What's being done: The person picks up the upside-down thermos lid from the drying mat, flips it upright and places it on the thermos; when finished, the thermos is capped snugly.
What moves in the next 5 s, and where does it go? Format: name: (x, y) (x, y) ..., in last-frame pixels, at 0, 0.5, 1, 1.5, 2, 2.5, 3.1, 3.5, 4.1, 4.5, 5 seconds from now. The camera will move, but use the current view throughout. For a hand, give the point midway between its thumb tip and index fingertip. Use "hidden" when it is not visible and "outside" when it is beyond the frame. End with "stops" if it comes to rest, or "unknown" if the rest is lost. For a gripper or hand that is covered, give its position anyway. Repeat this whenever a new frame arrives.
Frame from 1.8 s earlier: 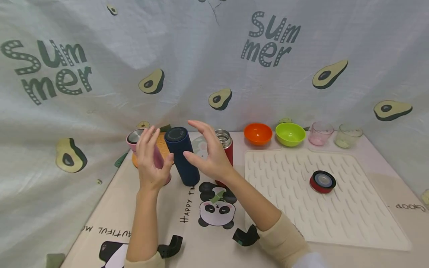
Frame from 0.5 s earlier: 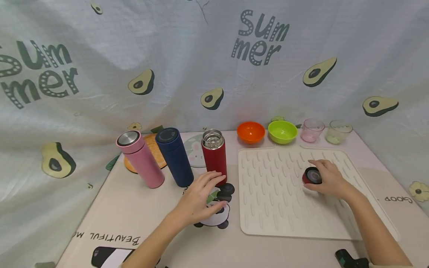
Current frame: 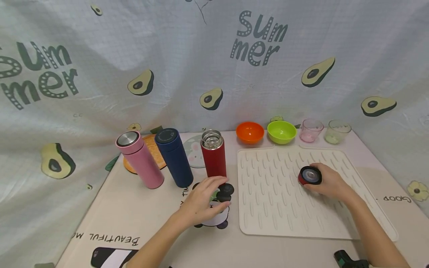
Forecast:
red thermos lid: (310, 177) (275, 174) (247, 188) (240, 193) (234, 184) (239, 192) (239, 179) (233, 146) (212, 132) (209, 133) (210, 135)
left hand: (226, 191) (229, 185) (242, 189) (238, 190) (232, 185) (235, 192) (221, 174) (205, 152) (202, 146) stops
right hand: (304, 175) (270, 174) (242, 189) (235, 193) (237, 185) (235, 188) (236, 177) (230, 146) (213, 131) (209, 133) (208, 134)

